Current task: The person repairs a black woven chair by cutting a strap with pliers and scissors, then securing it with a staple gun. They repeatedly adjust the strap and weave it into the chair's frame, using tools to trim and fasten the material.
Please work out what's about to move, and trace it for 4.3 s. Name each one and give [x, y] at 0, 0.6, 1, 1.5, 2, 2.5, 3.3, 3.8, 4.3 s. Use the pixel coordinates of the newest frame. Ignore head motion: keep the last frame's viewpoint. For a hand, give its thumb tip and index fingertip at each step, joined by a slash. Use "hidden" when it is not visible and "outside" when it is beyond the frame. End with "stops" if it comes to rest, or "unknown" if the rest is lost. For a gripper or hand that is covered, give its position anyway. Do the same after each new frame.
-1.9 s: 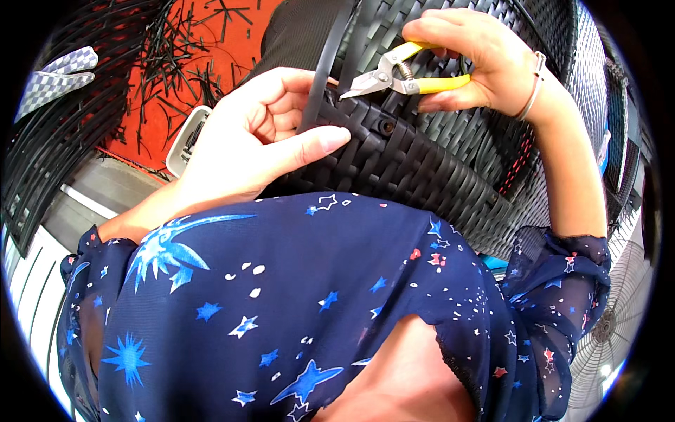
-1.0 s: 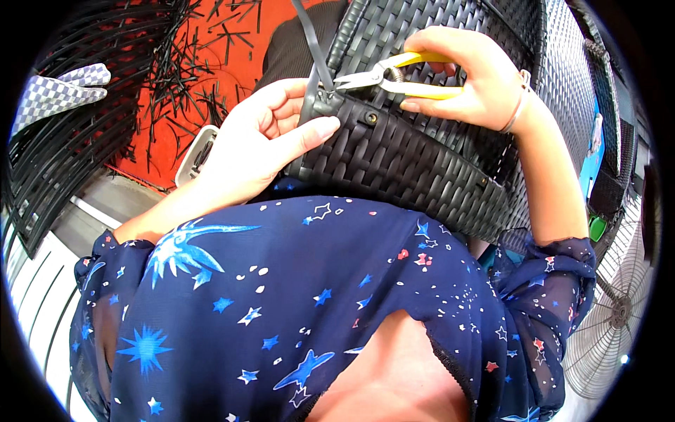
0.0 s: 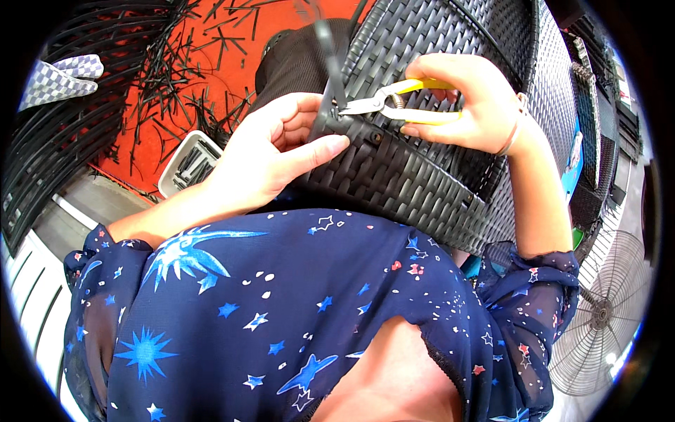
yellow-handled cutting pliers: [395, 102] [543, 115] [561, 254] [546, 260] [546, 260] [546, 260] hidden hidden hidden
black woven chair: [459, 142] [468, 132] [475, 123] [490, 121] [492, 111] [486, 115] [508, 153] [510, 149] [509, 124]
black plastic strap: [330, 51] hidden hidden hidden hidden hidden [425, 55] [419, 56] [412, 62]
left hand: [341, 142]/[339, 109] [342, 111]/[335, 88] [299, 64]/[310, 64] [337, 46]/[342, 65] [329, 34]/[328, 56] [352, 44]/[356, 61] [398, 85]/[410, 92] [402, 86]/[413, 93] [413, 98]/[423, 104]
right hand: [410, 126]/[417, 84] [515, 121]/[552, 89] [553, 240]/[563, 249] [544, 277]/[537, 284] [516, 283]/[515, 281] [511, 289]/[503, 296] [500, 314]/[489, 315] [566, 269]/[576, 263] [518, 172]/[504, 138]

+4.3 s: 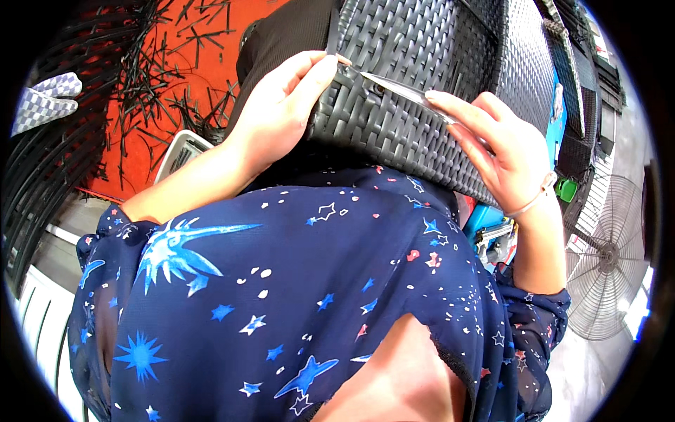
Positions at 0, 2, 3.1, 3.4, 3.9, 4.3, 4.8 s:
pointed metal weaving tool: [413, 97] [448, 84] [398, 94] [392, 101] [413, 75] [426, 72] [423, 77]
black woven chair: [443, 79] [449, 99] [442, 77] [445, 74] [450, 65] stops
black plastic strap: [333, 30] [330, 27] [317, 13] [317, 14] [319, 10] outside outside
left hand: [334, 63]/[350, 69] [344, 65]/[352, 59] [318, 44]/[333, 58] [323, 44]/[337, 59] [328, 45]/[342, 60] [354, 15]/[346, 49] outside/[345, 45]
right hand: [456, 127]/[434, 92] [464, 127]/[469, 100] [437, 131]/[430, 103] [415, 135]/[415, 105] [445, 124]/[446, 92] [440, 117]/[448, 87] [432, 122]/[443, 91]

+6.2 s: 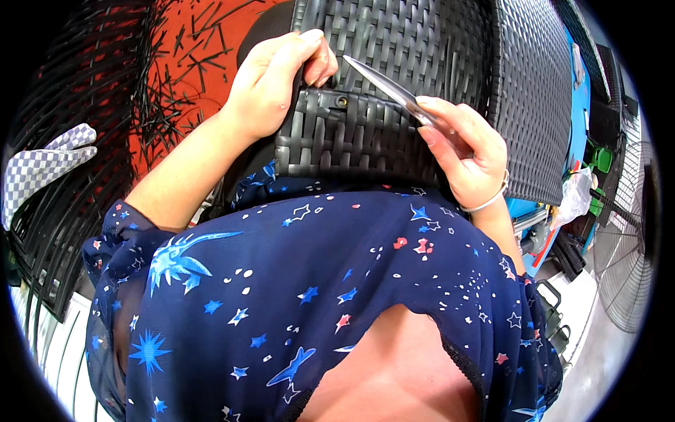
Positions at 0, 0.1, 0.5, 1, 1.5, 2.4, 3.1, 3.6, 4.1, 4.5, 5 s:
pointed metal weaving tool: [399, 94] [397, 94] [397, 90] [393, 92] [395, 95] [380, 98] [379, 91] [378, 85] [379, 91] [371, 100] [365, 101]
black woven chair: [432, 84] [433, 87] [433, 83] [431, 87] [431, 86] [429, 76] [433, 69] [435, 64] [435, 65] [433, 72] [434, 73]
black plastic strap: [311, 18] [301, 18] [290, 21] [290, 36] [294, 44] [298, 36] [303, 32] [303, 28] [304, 27] [302, 25] [302, 21]
left hand: [315, 33]/[310, 79] [313, 34]/[311, 80] [294, 46]/[307, 74] [273, 77]/[295, 81] [278, 96]/[302, 91] [293, 72]/[310, 84] [304, 68]/[309, 95] [303, 71]/[308, 91] [307, 69]/[310, 96] [306, 68]/[314, 89] [299, 66]/[314, 81]
right hand: [421, 130]/[420, 100] [422, 131]/[420, 100] [420, 126]/[420, 96] [420, 129]/[419, 96] [418, 130]/[419, 100] [424, 129]/[414, 100] [434, 116]/[411, 88] [436, 111]/[414, 82] [438, 116]/[415, 89] [415, 130]/[395, 100] [397, 128]/[387, 100]

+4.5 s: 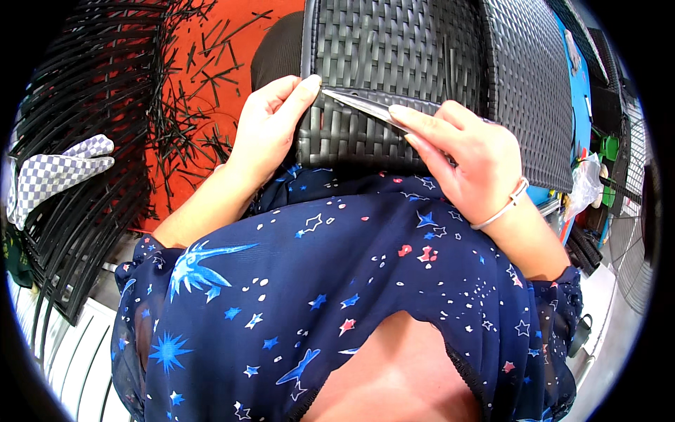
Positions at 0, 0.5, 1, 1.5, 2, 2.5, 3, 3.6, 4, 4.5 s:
pointed metal weaving tool: [378, 111] [373, 111] [383, 95] [370, 82] [367, 79] [366, 74] [377, 104] [381, 139] [368, 131] [400, 105]
black woven chair: [438, 79] [438, 81] [443, 84] [440, 91] [440, 99] [439, 103] [439, 109] [441, 80] [452, 84] [447, 70]
black plastic strap: [308, 40] [307, 36] [308, 35] [310, 41] [309, 44] [306, 53] [308, 63] [305, 42] [307, 29] [304, 22]
left hand: [314, 82]/[324, 101] [308, 80]/[323, 93] [305, 80]/[320, 92] [309, 80]/[321, 94] [306, 86]/[315, 101] [302, 94]/[313, 109] [303, 111]/[315, 128] [303, 90]/[322, 100] [306, 73]/[326, 81] [305, 72]/[319, 82]
right hand: [422, 138]/[400, 110] [405, 136]/[394, 110] [398, 105]/[419, 92] [388, 70]/[405, 80] [377, 61]/[392, 70] [381, 46]/[402, 50] [398, 85]/[430, 84] [397, 165]/[394, 129] [382, 167]/[366, 128] [415, 158]/[416, 116]

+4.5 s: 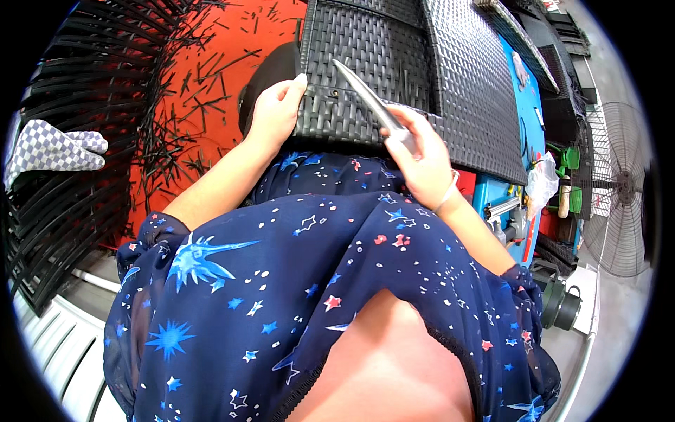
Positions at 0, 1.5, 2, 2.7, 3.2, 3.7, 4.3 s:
pointed metal weaving tool: [374, 103] [501, 153] hidden hidden hidden hidden hidden
black woven chair: [411, 84] [417, 105] [406, 97] [394, 81] [378, 71] [370, 68] [374, 64]
black plastic strap: [306, 42] hidden hidden [282, 74] [289, 73] [296, 73] [305, 76]
left hand: [301, 82]/[310, 93] [276, 139]/[262, 109] [268, 147]/[248, 103] [310, 162]/[282, 116] [306, 157]/[289, 108] [319, 160]/[309, 110] [322, 119]/[322, 120]
right hand: [386, 144]/[386, 112] [501, 175]/[500, 173] [526, 201]/[527, 199] [349, 104]/[333, 94] [314, 104]/[295, 87] [329, 114]/[317, 95] [352, 111]/[328, 99]

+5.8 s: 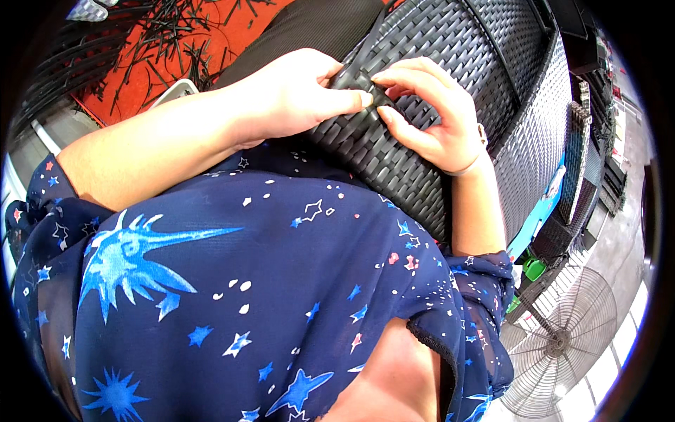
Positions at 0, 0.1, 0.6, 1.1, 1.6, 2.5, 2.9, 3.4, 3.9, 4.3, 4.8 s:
black woven chair: [464, 105] [468, 107] [467, 110] [467, 113] [466, 111] [460, 114] [463, 114] [459, 128] [464, 132] [456, 130] [452, 142]
black plastic strap: [367, 46] [370, 46] [369, 47] [369, 44] [367, 42] [366, 46] [367, 45] [366, 48] [365, 54] [361, 59] [357, 61]
left hand: [365, 104]/[359, 108] [366, 105]/[357, 108] [365, 106]/[355, 107] [361, 107]/[354, 105] [360, 105]/[352, 103] [359, 106]/[352, 106] [357, 105]/[345, 104] [353, 108]/[340, 110] [361, 113]/[341, 120] [361, 111]/[356, 107] [351, 111]/[342, 116]
right hand: [387, 111]/[379, 79] [389, 112]/[380, 80] [383, 114]/[381, 80] [386, 114]/[380, 79] [380, 115]/[377, 83] [376, 108]/[375, 79] [380, 101]/[377, 86] [375, 92]/[383, 86] [370, 97]/[376, 97] [365, 101]/[372, 105] [359, 103]/[364, 108]

